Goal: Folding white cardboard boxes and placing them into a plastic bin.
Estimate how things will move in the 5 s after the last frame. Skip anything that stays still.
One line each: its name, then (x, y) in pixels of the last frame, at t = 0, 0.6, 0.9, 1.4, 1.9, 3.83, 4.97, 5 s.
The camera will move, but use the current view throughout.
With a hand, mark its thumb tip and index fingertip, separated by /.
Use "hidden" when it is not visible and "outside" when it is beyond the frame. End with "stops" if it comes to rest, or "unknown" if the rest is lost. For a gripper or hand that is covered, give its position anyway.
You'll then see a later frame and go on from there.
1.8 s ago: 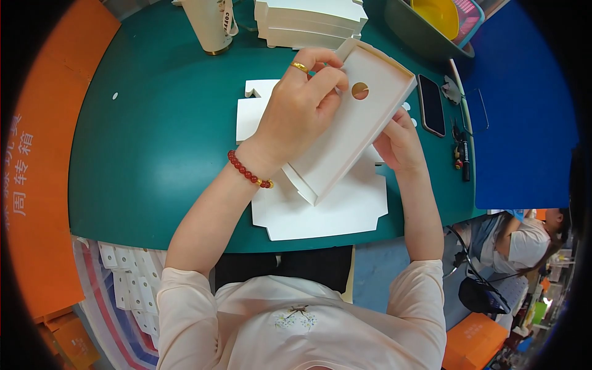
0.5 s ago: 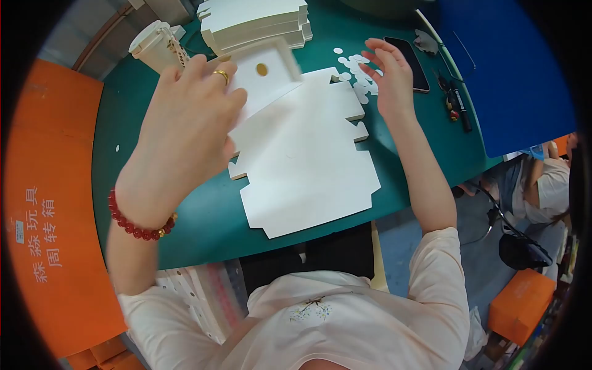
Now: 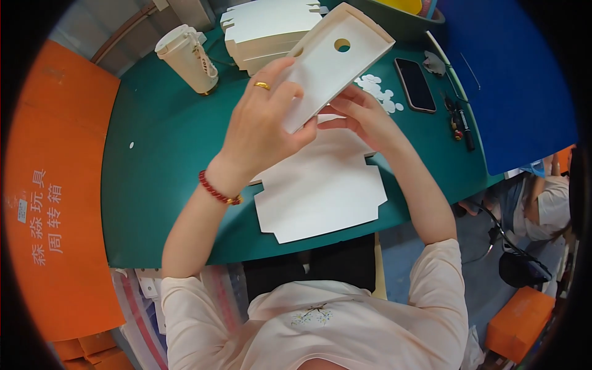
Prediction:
folded white cardboard box with two holes: (324, 69) (338, 51) (339, 53) (332, 56) (338, 54) (136, 278) (201, 356) (201, 354)
small white cardboard disc: hidden hidden (337, 78) (358, 72) hidden hidden hidden hidden
left hand: (307, 115)/(295, 95) (329, 74)/(334, 72) (319, 70)/(330, 70) (311, 66)/(321, 68) (322, 72)/(332, 76) (138, 326)/(131, 311) outside/(211, 369) (213, 369)/(213, 369)
right hand: (338, 93)/(324, 86) (344, 84)/(347, 70) (339, 90)/(343, 76) (362, 79)/(361, 72) (341, 87)/(340, 81) (387, 65)/(386, 60) (397, 60)/(395, 60) (400, 60)/(398, 60)

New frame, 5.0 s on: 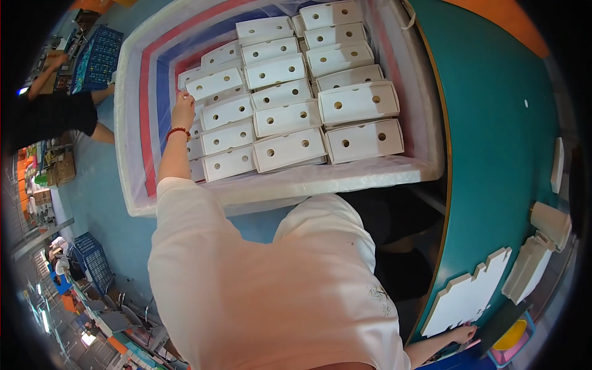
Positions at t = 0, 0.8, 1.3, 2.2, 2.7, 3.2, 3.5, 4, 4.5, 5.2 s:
folded white cardboard box with two holes: (214, 83) (224, 87) (227, 87) (236, 71) hidden hidden hidden hidden hidden hidden
left hand: (192, 102)/(193, 101) (217, 99)/(220, 94) (220, 102)/(221, 100) (231, 89)/(230, 87) (450, 227)/(450, 216) (451, 297)/(467, 293) (453, 294)/(484, 286) (424, 306)/(462, 307) (426, 304)/(457, 302) (420, 316)/(441, 317)
right hand: (476, 327)/(476, 325) (473, 329)/(470, 328) (471, 328)/(469, 327) (469, 327)/(471, 324) (475, 320)/(477, 317) (472, 316)/(475, 314) (470, 309)/(475, 306) (463, 300)/(466, 299) (471, 316)/(474, 314) (450, 346)/(451, 349)

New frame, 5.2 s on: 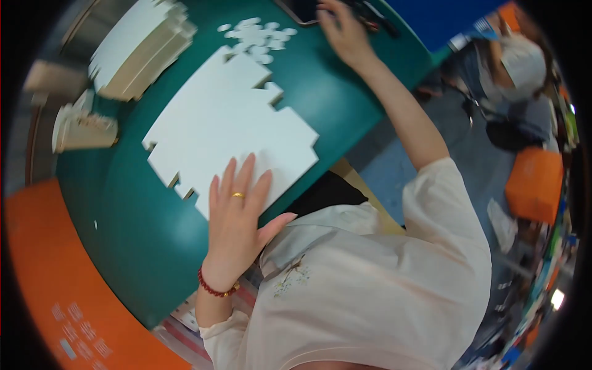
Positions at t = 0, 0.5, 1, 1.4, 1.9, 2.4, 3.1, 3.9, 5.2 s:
white die-cut cardboard box blank: (227, 134) (227, 134) (216, 128) (225, 129) (214, 142) (211, 142) (217, 145) (211, 141) (153, 140)
left hand: (287, 214)/(266, 174) (272, 200)/(267, 167) (229, 193)/(233, 179) (263, 188)/(252, 167) (234, 207)/(229, 191) (237, 209)/(227, 199) (233, 216)/(225, 204) (227, 201)/(219, 191) (184, 189)/(141, 184)
right hand: (323, 16)/(327, 3) (381, 15)/(372, 20) (312, 131)/(306, 140) (299, 79)/(273, 97) (275, 125)/(272, 128) (285, 161)/(265, 158) (289, 163)/(271, 150) (264, 148)/(255, 140) (211, 184)/(181, 183)

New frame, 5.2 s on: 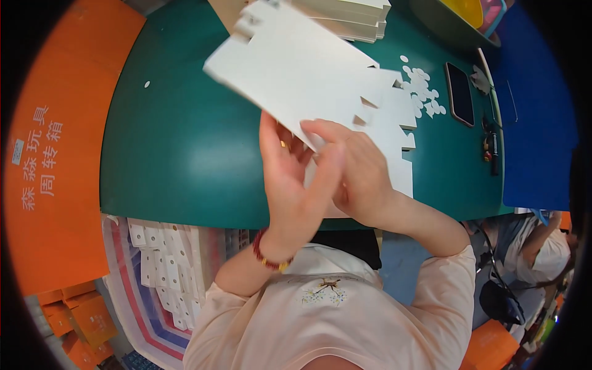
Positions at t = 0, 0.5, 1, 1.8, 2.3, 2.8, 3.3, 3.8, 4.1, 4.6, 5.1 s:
white die-cut cardboard box blank: (301, 79) (339, 111) (336, 143) (332, 116) (371, 75) (344, 162) (342, 157) (338, 132) (336, 128) (340, 129) (342, 153)
left hand: (325, 148)/(272, 100) (340, 158)/(361, 139) (269, 187)/(305, 170) (356, 220)/(358, 159) (351, 155)/(318, 86) (290, 168)/(324, 160) (279, 170)/(304, 166) (301, 164)/(281, 123) (332, 199)/(349, 153) (261, 133)/(269, 92) (317, 102)/(310, 76)
right hand: (327, 162)/(319, 139) (412, 145)/(418, 123) (405, 186)/(381, 163) (378, 127)/(379, 89) (404, 45)/(388, 37) (423, 142)/(436, 115) (405, 179)/(399, 166) (393, 157)/(405, 126) (387, 149)/(410, 100) (447, 95)/(437, 82) (362, 100)/(355, 77)

